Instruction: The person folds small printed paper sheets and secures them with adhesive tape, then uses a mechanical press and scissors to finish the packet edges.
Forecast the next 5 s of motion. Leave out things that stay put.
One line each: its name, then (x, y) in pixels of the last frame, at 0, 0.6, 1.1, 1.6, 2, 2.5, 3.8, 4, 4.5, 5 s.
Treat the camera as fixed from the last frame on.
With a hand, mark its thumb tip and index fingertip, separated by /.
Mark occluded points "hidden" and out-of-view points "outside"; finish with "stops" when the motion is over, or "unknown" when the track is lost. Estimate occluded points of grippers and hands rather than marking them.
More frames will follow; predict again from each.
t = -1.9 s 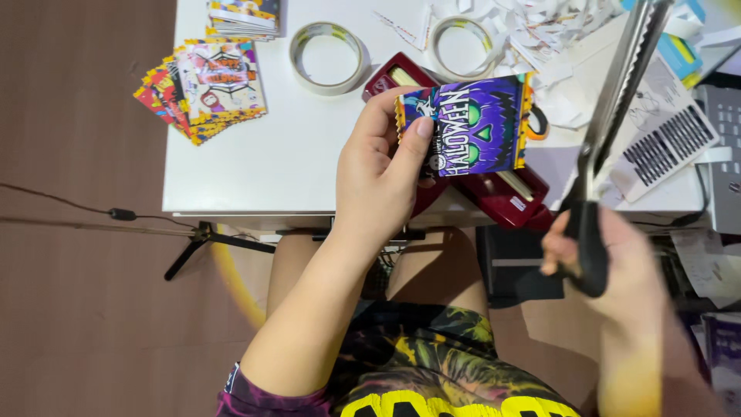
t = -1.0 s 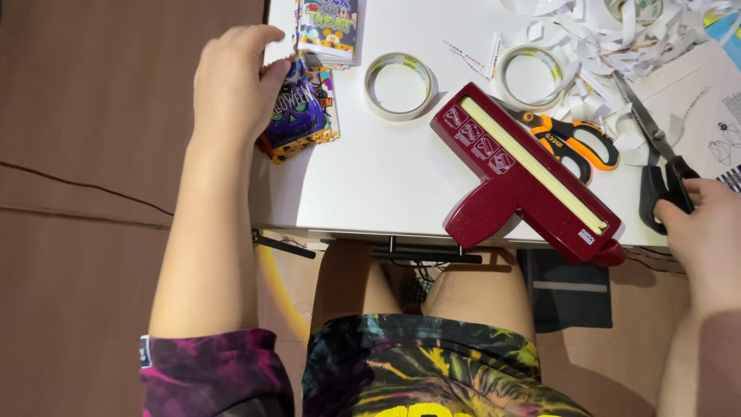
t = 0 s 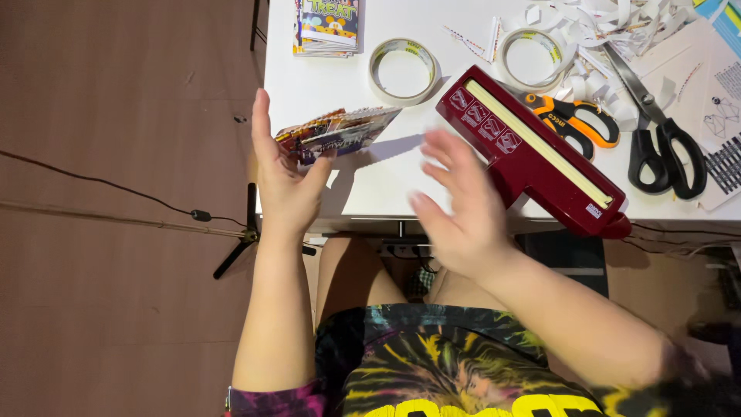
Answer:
purple Halloween packet: (345, 139) (334, 145) (311, 118) (312, 101) (307, 108) stops
stack of crimped Halloween packets: (338, 133) (328, 136) (312, 118) (313, 101) (307, 108) stops
dark red paper crimper: (529, 154) (529, 154) (529, 154) (517, 153) (544, 129) outside outside stops
roll of white tape: (404, 72) (404, 72) (404, 72) (404, 72) (407, 70) (418, 90) (416, 90) (410, 69) (439, 21) (430, 30)
orange and black scissors: (560, 116) (560, 116) (560, 116) (560, 116) (560, 116) (560, 116) (543, 104) (544, 101) (571, 69) (576, 77)
folded printed paper sheet: (328, 21) (328, 21) (328, 21) (328, 21) (328, 21) (328, 21) (328, 21) (328, 21) (328, 21) (338, 3)
left hand: (325, 155)/(251, 88) (335, 157)/(245, 97) (324, 126)/(269, 73) (347, 118)/(313, 72) (435, 126)/(430, 73) (438, 120)/(422, 115) (445, 117)/(424, 106) (439, 93)/(425, 89) (472, 52)/(459, 16) (360, 48)/outside
right hand: (415, 199)/(443, 131) (351, 150)/(365, 95) (357, 242)/(354, 188) (544, 219)/(581, 151) (566, 204)/(601, 142) outside (537, 126)/(541, 102) (535, 128)/(531, 121) (541, 107)/(551, 86) (539, 107)/(548, 89)

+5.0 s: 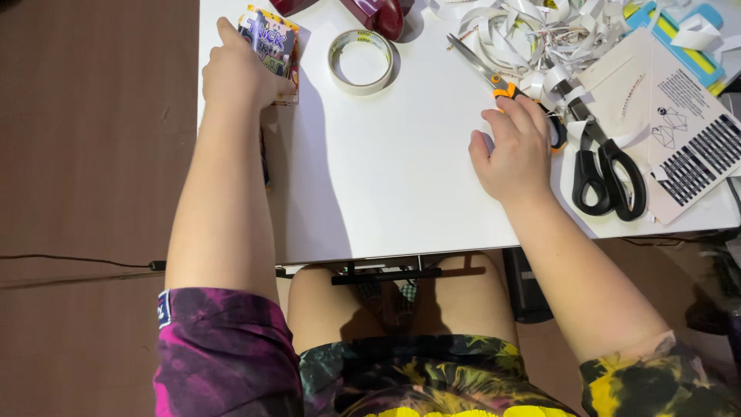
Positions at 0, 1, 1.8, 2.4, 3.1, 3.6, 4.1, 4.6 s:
folded printed paper sheet: (269, 44) (227, 15) (401, 189) (402, 185) (390, 185) (415, 180) (400, 186) (400, 178)
left hand: (292, 89)/(214, 20) (221, 25)/(225, 31) (409, 202)/(379, 152) (388, 200)/(388, 154) (378, 198)/(366, 170) (368, 205)/(370, 176) (402, 227)/(408, 190) (402, 225)/(399, 184)
right hand: (479, 133)/(486, 115) (477, 132)/(484, 116) (457, 152)/(459, 142) (431, 182)/(428, 170) (385, 230)/(400, 181) (475, 182)/(465, 150) (413, 129)/(405, 118) (448, 121)/(431, 122)

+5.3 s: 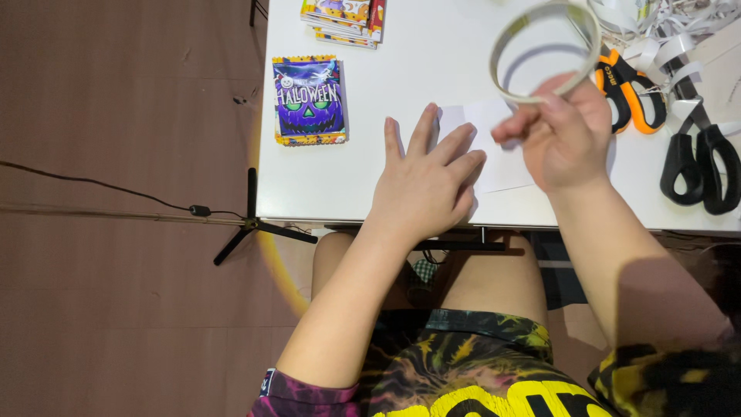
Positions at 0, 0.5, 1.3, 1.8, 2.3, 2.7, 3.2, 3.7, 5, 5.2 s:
roll of white tape: (545, 52) (559, 120) (595, 115) (586, 111) (618, 100) (604, 143) (553, 172) (546, 173) (569, 165) (564, 165)
folded printed paper sheet: (486, 146) (546, 148) (546, 148) (546, 148) (536, 158) (490, 166) (482, 165) (480, 164) stops
left hand: (466, 189)/(476, 159) (518, 173)/(511, 145) (519, 162)/(511, 160) (498, 147)/(492, 145) (472, 167)/(490, 94) (442, 200)/(446, 172) (447, 205)/(453, 196) (444, 217)/(452, 218) (438, 213)/(462, 213) (439, 212)/(463, 213)
right hand: (545, 94)/(533, 102) (554, 148)/(536, 136) (542, 142)/(545, 128) (537, 134)/(532, 121) (551, 124)/(566, 109) (528, 170)/(545, 158) (492, 204)/(501, 196) (491, 206)/(496, 198) (523, 192)/(528, 184) (521, 190)/(526, 186)

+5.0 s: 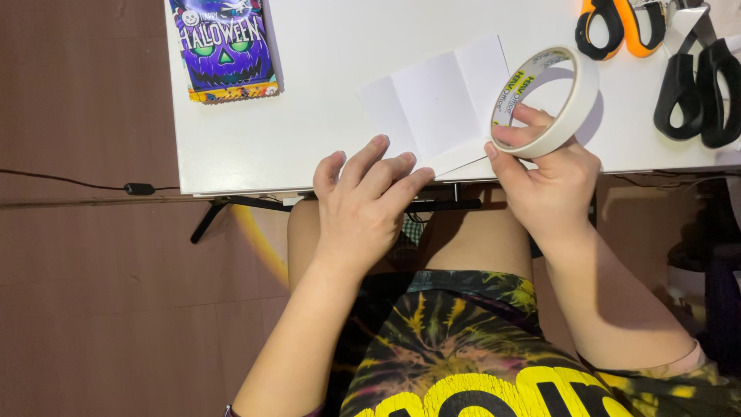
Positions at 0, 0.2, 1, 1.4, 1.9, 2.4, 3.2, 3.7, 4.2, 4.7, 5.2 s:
roll of white tape: (545, 102) (540, 102) (528, 102) (525, 102) (456, 109) (456, 109) (444, 113) (437, 117) (447, 120) (448, 120) (430, 116)
orange and black scissors: (618, 17) (618, 17) (618, 17) (618, 17) (618, 17) (600, 8) outside outside (568, 272) (547, 252) (559, 244)
folded printed paper sheet: (440, 107) (439, 105) (447, 104) (442, 108) (456, 107) (463, 110) stops
left hand: (396, 174)/(423, 172) (397, 173)/(424, 171) (480, 192)/(483, 141) (436, 206)/(454, 151) (412, 205)/(432, 160) (452, 166)/(460, 147) (420, 158)/(444, 167) (421, 158)/(440, 173) (447, 155)/(452, 174) (441, 160)/(452, 172) (431, 155)/(443, 164)
right hand: (494, 141)/(500, 131) (492, 139)/(497, 133) (495, 143)/(497, 137) (485, 145)/(493, 134) (559, 70)/(560, 54) (617, 35)/outside outside/(714, 14) outside (615, 304)/(527, 283) (577, 275)/(508, 255) (593, 270)/(526, 246)

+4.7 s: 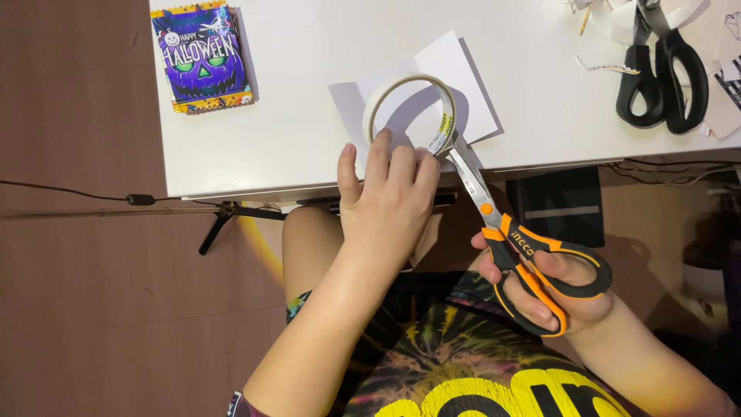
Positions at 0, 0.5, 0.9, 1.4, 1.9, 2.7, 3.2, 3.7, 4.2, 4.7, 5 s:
roll of white tape: (409, 118) (393, 115) (391, 116) (392, 118) (379, 130) (426, 156) (586, 141) (648, 86) (467, 32) (443, 50) (436, 49)
orange and black scissors: (509, 237) (524, 230) (520, 231) (524, 230) (592, 104) (565, 61) stops
folded printed paper sheet: (417, 102) (419, 107) (420, 108) (417, 109) (421, 111) (362, 98) (362, 98) (370, 94) (408, 120) (392, 125) (388, 122)
left hand: (404, 155)/(415, 166) (395, 151)/(407, 159) (425, 153)/(440, 132) (428, 164)/(455, 138) (402, 150)/(421, 120) (367, 185)/(353, 161) (474, 217)/(468, 210) (419, 161)/(425, 143) (442, 185)/(451, 177) (385, 159)/(389, 153) (382, 156)/(387, 153)
right hand: (538, 258)/(478, 244) (555, 253)/(497, 235) (549, 254)/(492, 235) (541, 251)/(505, 237) (599, 144)/(595, 85) (431, 226)/(424, 181) (512, 179)/(509, 170) (548, 121)/(579, 101) (415, 91)/(424, 62) (407, 113)/(408, 91) (405, 110)/(405, 91)

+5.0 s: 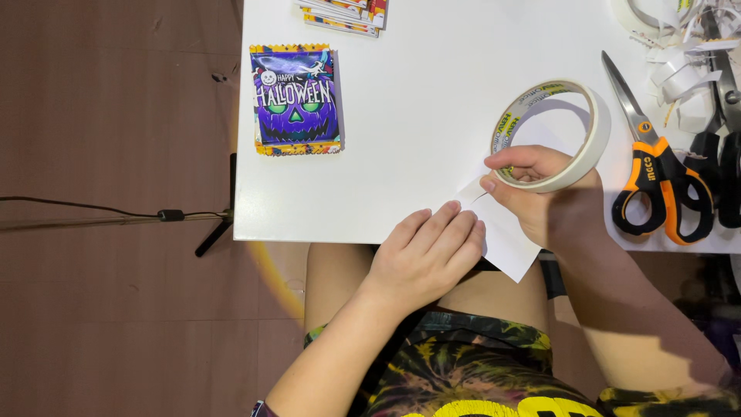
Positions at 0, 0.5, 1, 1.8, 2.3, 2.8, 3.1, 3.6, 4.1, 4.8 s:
roll of white tape: (550, 136) (545, 132) (561, 91) (557, 89) (556, 91) (562, 93) (577, 100) (577, 100) (558, 106) (527, 92)
orange and black scissors: (652, 156) (652, 156) (652, 156) (652, 156) (652, 156) (652, 156) (652, 156) (657, 158) (638, 278) (581, 264)
folded printed paper sheet: (507, 213) (509, 211) (509, 197) (511, 199) (537, 210) (532, 210) (554, 213) (538, 216) (526, 208) (544, 199)
left hand: (478, 234)/(477, 227) (475, 229)/(474, 229) (481, 224)/(469, 233) (481, 224)/(471, 234) (525, 196)/(507, 168) (521, 255)/(491, 190) (488, 233)/(502, 213) (490, 216)/(500, 167) (521, 133)/(502, 144) (533, 129)/(499, 151)
right hand: (488, 177)/(492, 159) (485, 178)/(489, 154) (519, 140)/(526, 128) (522, 135)/(528, 149) (508, 139)/(526, 130) (517, 135)/(526, 131) (612, 162)/(631, 139) (654, 204)/(675, 160) (715, 341)/(626, 260) (647, 283)/(544, 277)

